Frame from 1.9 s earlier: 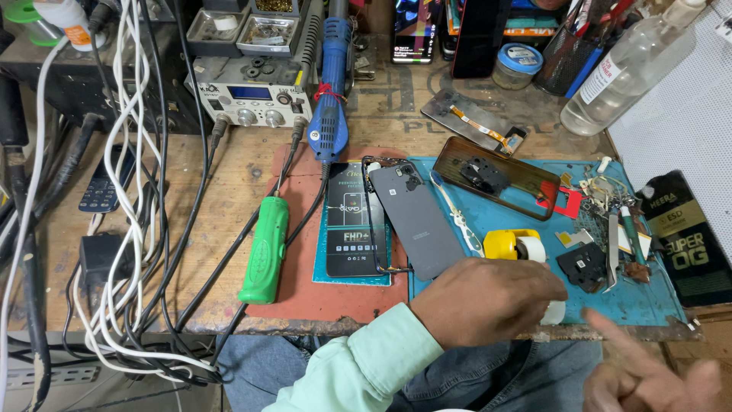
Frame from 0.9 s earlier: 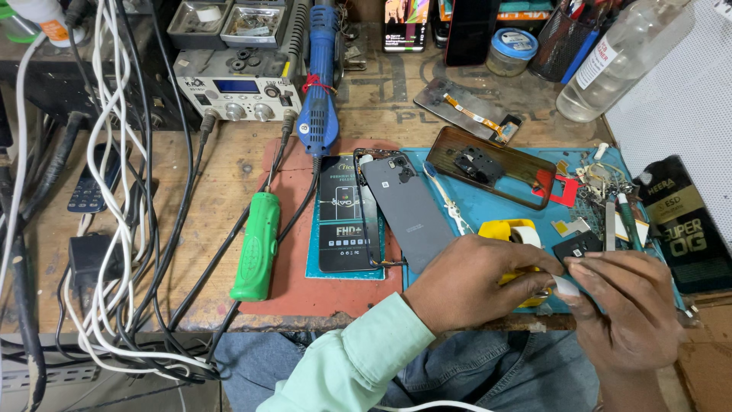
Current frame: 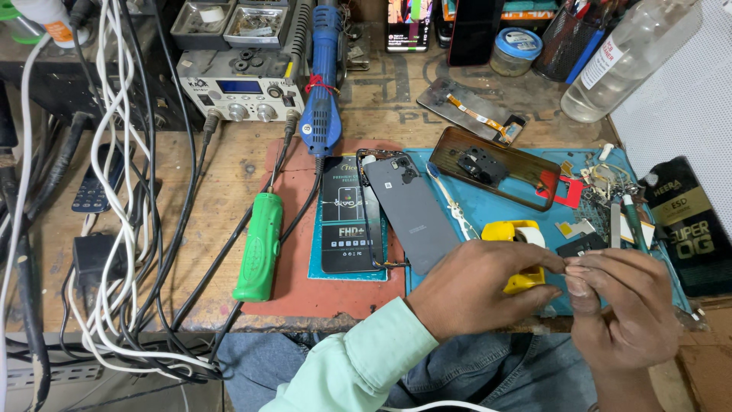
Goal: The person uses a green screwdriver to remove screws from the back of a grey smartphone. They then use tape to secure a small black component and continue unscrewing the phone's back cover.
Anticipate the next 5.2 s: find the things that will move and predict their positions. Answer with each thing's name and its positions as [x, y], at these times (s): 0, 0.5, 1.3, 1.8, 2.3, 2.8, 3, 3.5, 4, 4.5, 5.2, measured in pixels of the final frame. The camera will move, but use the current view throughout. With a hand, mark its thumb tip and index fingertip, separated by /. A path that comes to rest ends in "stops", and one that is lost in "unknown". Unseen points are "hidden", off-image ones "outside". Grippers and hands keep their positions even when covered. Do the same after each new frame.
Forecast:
yellow tape dispenser: [517, 257] [527, 278] [563, 359] [558, 369] [551, 378] [554, 345] [554, 344] [538, 302] [524, 255] stops
white tape roll: [530, 237] [530, 237] [586, 317] [584, 332] [595, 350] [577, 310] [581, 308] [591, 302] [586, 285] [539, 324] [513, 311]
left hand: [550, 297]/[560, 267] [541, 325]/[549, 248] [560, 411]/[580, 284] outside/[576, 310] outside/[584, 311] [540, 401]/[565, 299] [537, 401]/[564, 293] [543, 356]/[561, 252] [572, 335]/[557, 208] [572, 286]/[574, 275] [590, 346]/[565, 280]
right hand: [567, 270]/[576, 273] [577, 261]/[598, 251] [630, 254]/[660, 238] [603, 268]/[637, 250] [632, 282]/[643, 247] [630, 260]/[627, 260] [641, 272]/[639, 265] [666, 255]/[672, 236] [646, 242]/[669, 222] [601, 251]/[637, 222] [586, 251]/[618, 220]

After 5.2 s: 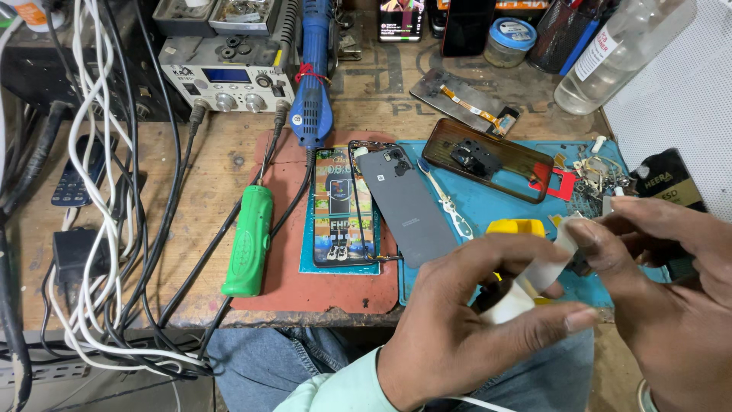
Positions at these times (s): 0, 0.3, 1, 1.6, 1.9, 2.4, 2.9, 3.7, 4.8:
white tape roll: [507, 304] [558, 334] [555, 345] [505, 320] [520, 251] [490, 340] [483, 317] [553, 344] [524, 337]
left hand: [582, 339]/[559, 273] [554, 374]/[581, 294] [537, 268]/[557, 231] [526, 333]/[547, 311] [513, 308]/[537, 301] [537, 335]/[532, 313] [511, 325]/[509, 302] [551, 329]/[543, 326] [525, 309]/[524, 307]
right hand: [578, 244]/[610, 213] [566, 264]/[602, 205] [558, 314]/[545, 207] [567, 326]/[548, 221] [565, 342]/[528, 249] [570, 307]/[564, 205] [533, 290]/[562, 208] [562, 296]/[562, 247] [621, 304]/[615, 277]

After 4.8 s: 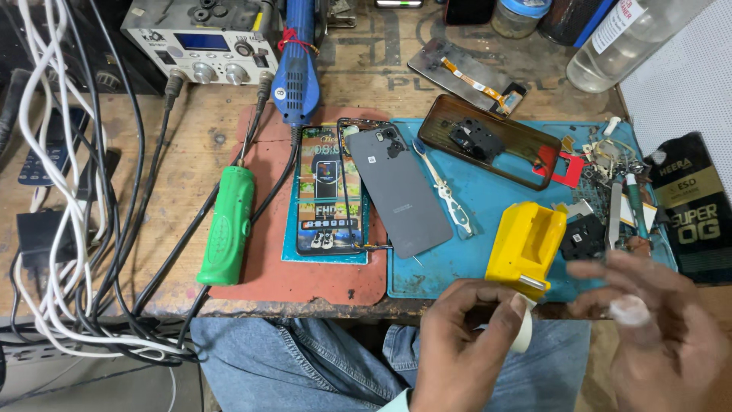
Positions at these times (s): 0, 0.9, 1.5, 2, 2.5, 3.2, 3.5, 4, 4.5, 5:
yellow tape dispenser: [526, 247] [526, 247] [527, 259] [524, 254] [522, 248] [522, 249] [525, 252] [533, 254] [535, 261] [565, 73]
white tape roll: [518, 328] [565, 240] [552, 226] [549, 231] [548, 229] [551, 230] [548, 228] [547, 232] [550, 231] [579, 25]
left hand: [520, 300]/[520, 298] [543, 264]/[549, 246] [531, 251]/[544, 235] [531, 255]/[540, 235] [530, 251]/[519, 200] [521, 250]/[522, 208] [522, 250]/[533, 217] [510, 247]/[546, 203] [510, 314]/[557, 186] [561, 107]/outside
right hand: [621, 298]/[617, 268] [554, 265]/[579, 210] [548, 258]/[567, 215] [541, 259]/[566, 214] [539, 254]/[568, 214] [542, 246]/[565, 204] [538, 250]/[558, 211] [563, 266]/[589, 223] [544, 347]/[631, 243] [619, 383]/[657, 320]

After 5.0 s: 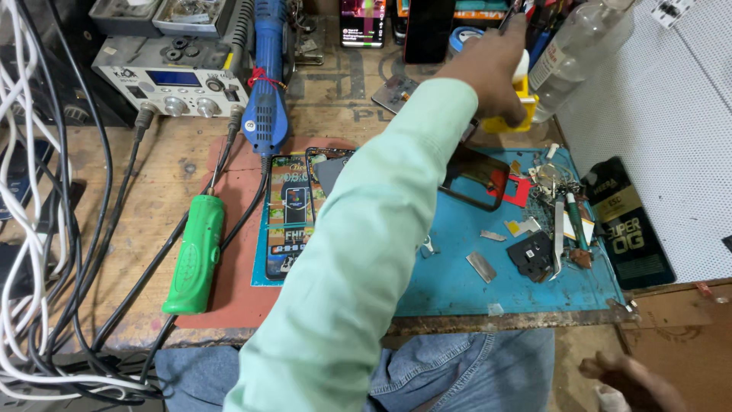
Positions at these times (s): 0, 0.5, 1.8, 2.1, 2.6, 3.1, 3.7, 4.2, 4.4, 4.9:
yellow tape dispenser: [511, 105] [483, 100] stops
white tape roll: [520, 65] hidden [496, 76] stops
grey phone back cover: [332, 174] [332, 174] [332, 174] [387, 202] [409, 204] [422, 198] [422, 198] [512, 154] [442, 185] [45, 310]
dark hollow phone frame: [316, 172] [316, 172] [316, 172] [363, 203] [409, 169] [480, 146] [335, 192] [416, 208] [397, 198] [397, 198]
left hand: [513, 134]/[516, 24] [523, 80]/[524, 74] [312, 228]/[285, 227] [333, 217]/[295, 213] [371, 186]/[359, 195] [410, 184]/[398, 176] [321, 138]/[355, 159] [443, 182]/[368, 145] [338, 165]/[385, 147] outside/[24, 208]
right hand: [586, 391]/[613, 327] [525, 361]/[551, 334] [377, 286]/[394, 248] [363, 281]/[359, 255] [439, 230]/[450, 216] [539, 192]/[543, 182] [462, 229]/[496, 194] [559, 227]/[578, 216] [482, 259]/[492, 256] [220, 300]/[268, 223]

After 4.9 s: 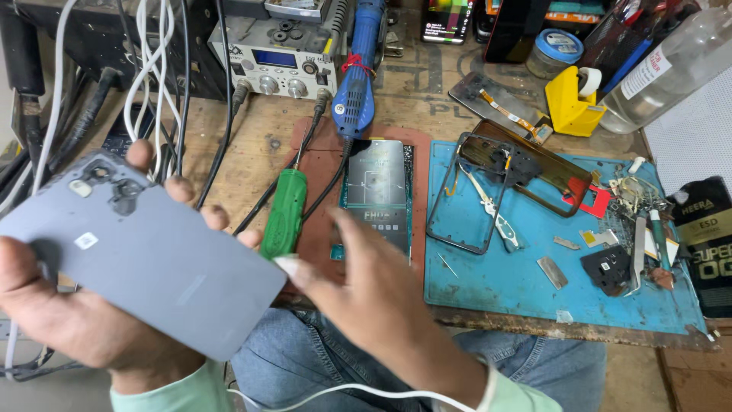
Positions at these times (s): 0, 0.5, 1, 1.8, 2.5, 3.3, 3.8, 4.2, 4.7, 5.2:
grey phone back cover: [143, 254] [184, 257] [377, 205] [373, 256] [389, 258] [383, 265] [387, 268] [383, 265] [388, 256] [388, 262]
green screwdriver: [284, 215] [334, 238] [529, 305] [461, 304] [467, 302] [486, 291] [477, 301] stops
left hand: [7, 243]/[145, 161] [58, 229]/[191, 176] [299, 139]/[401, 144] [337, 226]/[356, 165] [380, 218]/[385, 172] [367, 221]/[373, 174] [375, 221]/[386, 184] [372, 220]/[378, 183] [385, 214]/[373, 177] [391, 225]/[380, 184]
right hand: [289, 268]/[338, 203] [334, 259]/[355, 203] [578, 283]/[502, 285] [456, 316]/[456, 270] [452, 315]/[466, 269] [475, 301]/[489, 258] [463, 315]/[477, 271] stops

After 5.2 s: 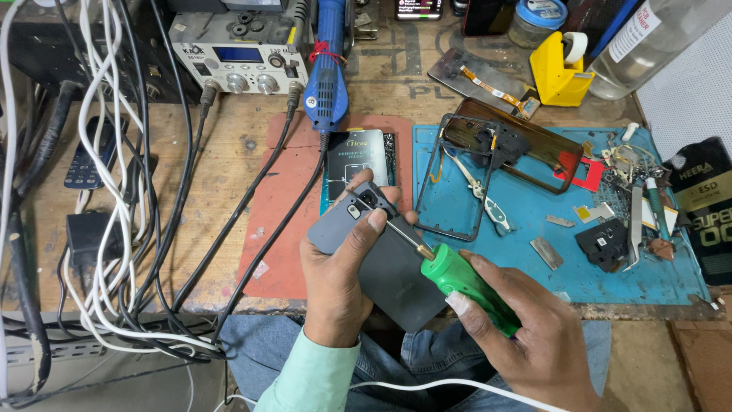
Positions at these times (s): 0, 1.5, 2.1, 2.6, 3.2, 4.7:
grey phone back cover: [380, 256] [340, 276] [347, 275] [347, 274] [353, 276] [358, 277]
green screwdriver: [470, 288] [500, 307] [494, 312] stops
left hand: [378, 219]/[366, 176] [260, 213]/[344, 169] [262, 225]/[344, 167] [263, 225]/[343, 167] [269, 223]/[351, 168] [274, 227]/[354, 173]
right hand: [457, 302]/[471, 258] [491, 324]/[499, 276] [485, 324]/[491, 278] [483, 321]/[489, 277] [483, 321]/[489, 277] [487, 322]/[498, 280]

